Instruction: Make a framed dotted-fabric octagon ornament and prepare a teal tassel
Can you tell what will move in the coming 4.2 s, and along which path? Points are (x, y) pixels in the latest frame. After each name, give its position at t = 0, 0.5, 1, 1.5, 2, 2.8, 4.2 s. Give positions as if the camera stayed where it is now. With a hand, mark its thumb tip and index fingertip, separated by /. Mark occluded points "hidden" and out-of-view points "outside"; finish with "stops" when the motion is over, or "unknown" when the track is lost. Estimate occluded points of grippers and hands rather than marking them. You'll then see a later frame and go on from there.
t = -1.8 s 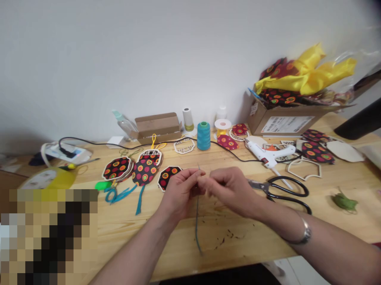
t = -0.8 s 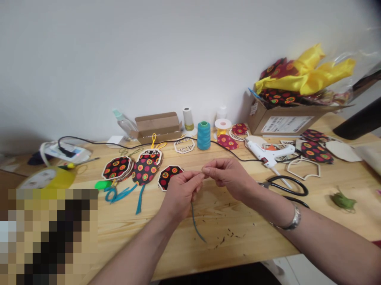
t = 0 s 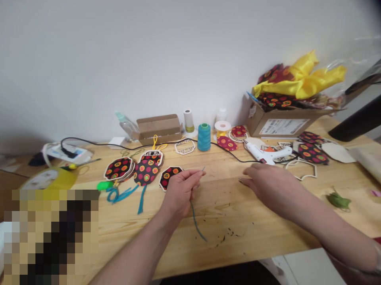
large black-handled scissors: (272, 187) (271, 187) (245, 172) (241, 179) (238, 178) (237, 178) (251, 173)
left hand: (205, 172)/(205, 174) (204, 170)/(203, 172) (202, 168)/(202, 171) (204, 170)/(204, 171) (209, 174)/(209, 176) (208, 173)/(208, 175) (197, 165)/(197, 167)
right hand: (249, 178)/(251, 183) (274, 190)/(267, 178) (228, 178)/(231, 179) (228, 183)/(236, 197) (226, 180)/(236, 198) (225, 186)/(236, 195) (250, 176)/(258, 181)

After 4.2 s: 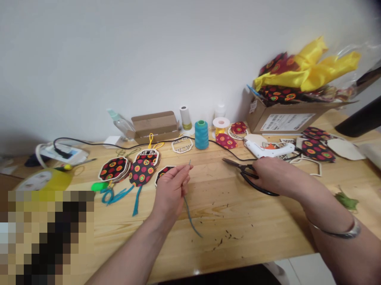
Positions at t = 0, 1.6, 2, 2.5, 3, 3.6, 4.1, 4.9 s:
teal tassel thread bundle: (188, 212) (187, 212) (185, 215) (184, 215) (187, 217) stops
left hand: (192, 166)/(192, 167) (193, 167)/(194, 169) (193, 167)/(194, 170) (193, 167)/(195, 169) (195, 169)/(198, 168) (198, 170)/(200, 170) stops
right hand: (249, 175)/(257, 180) (221, 166)/(215, 170) (208, 165)/(208, 169) (206, 164)/(206, 168) (200, 171)/(199, 175) (200, 171)/(197, 173) (201, 172)/(197, 174) (202, 171)/(202, 174)

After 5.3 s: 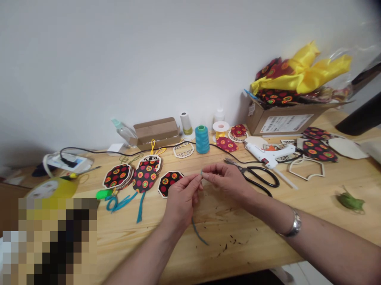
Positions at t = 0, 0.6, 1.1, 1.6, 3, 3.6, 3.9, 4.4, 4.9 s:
teal tassel thread bundle: (193, 224) (193, 225) (193, 224) (206, 175) hidden hidden hidden (199, 203) (200, 207)
left hand: (202, 176)/(203, 178) (204, 177)/(205, 180) (205, 178)/(206, 187) (206, 180)/(209, 179) (228, 229)/(237, 235) (203, 177)/(214, 186) (205, 181)/(205, 188) (204, 178)/(206, 180) (203, 178)/(207, 179)
right hand: (203, 175)/(202, 173) (203, 175)/(199, 177) (204, 176)/(204, 180) (217, 158)/(214, 164) (237, 152)/(233, 154) (212, 177)/(205, 184) (203, 203)/(195, 209) (203, 252)/(206, 255) (208, 268)/(216, 268)

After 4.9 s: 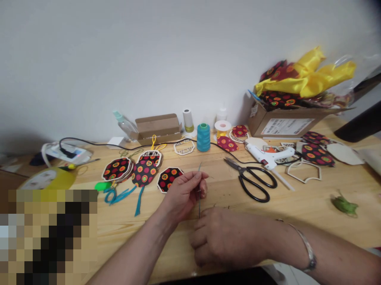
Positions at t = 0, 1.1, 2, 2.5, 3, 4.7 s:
teal tassel thread bundle: (199, 203) (200, 188) (198, 191) stops
left hand: (203, 174)/(207, 177) (200, 171)/(201, 175) (195, 169)/(197, 174) (196, 170)/(197, 173) (192, 167)/(194, 171) (194, 168)/(198, 171)
right hand: (205, 262)/(212, 263) (215, 171)/(206, 161) (209, 122)/(202, 97) (325, 30)/outside (244, 157)/(247, 157) (249, 179)/(229, 186)

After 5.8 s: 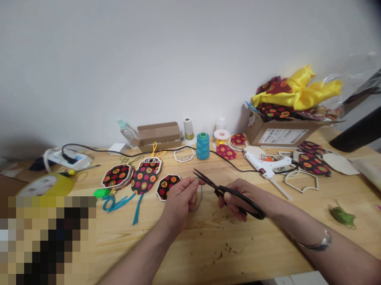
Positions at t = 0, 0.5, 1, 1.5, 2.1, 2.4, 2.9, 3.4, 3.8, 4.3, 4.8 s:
large black-handled scissors: (229, 194) (229, 194) (228, 194) (239, 223) (251, 213) (250, 219) stops
left hand: (200, 179)/(203, 183) (200, 179)/(203, 184) (201, 180)/(205, 184) (188, 172)/(189, 174) (190, 173)/(191, 175) (191, 173)/(193, 175) (192, 174)/(195, 176) (183, 176)/(195, 173) (192, 174)/(196, 177) (197, 177)/(202, 186) (206, 184)/(208, 194)
right hand: (222, 195)/(224, 209) (222, 196)/(225, 208) (220, 198)/(227, 210) (246, 236)/(254, 226) (266, 215)/(260, 215) (237, 200)/(240, 206) (226, 206)/(225, 208) (211, 176)/(213, 180) (209, 182)/(212, 185) (207, 191)/(213, 197) (210, 186)/(212, 190)

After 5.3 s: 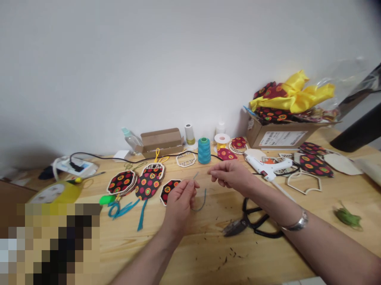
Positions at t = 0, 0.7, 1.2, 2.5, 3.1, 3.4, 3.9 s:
teal tassel thread bundle: (199, 207) (201, 205) (200, 205) (201, 204) (203, 201) (204, 201) (205, 212)
left hand: (195, 180)/(198, 189) (200, 183)/(204, 190) (194, 179)/(201, 183) (201, 183)/(205, 191) (203, 184)/(206, 194) (205, 186)/(208, 194) (203, 183)/(209, 188)
right hand: (209, 173)/(211, 177) (203, 180)/(208, 186) (199, 194)/(200, 194) (202, 181)/(204, 187) (202, 182)/(206, 190) (202, 182)/(206, 189) (205, 176)/(211, 182)

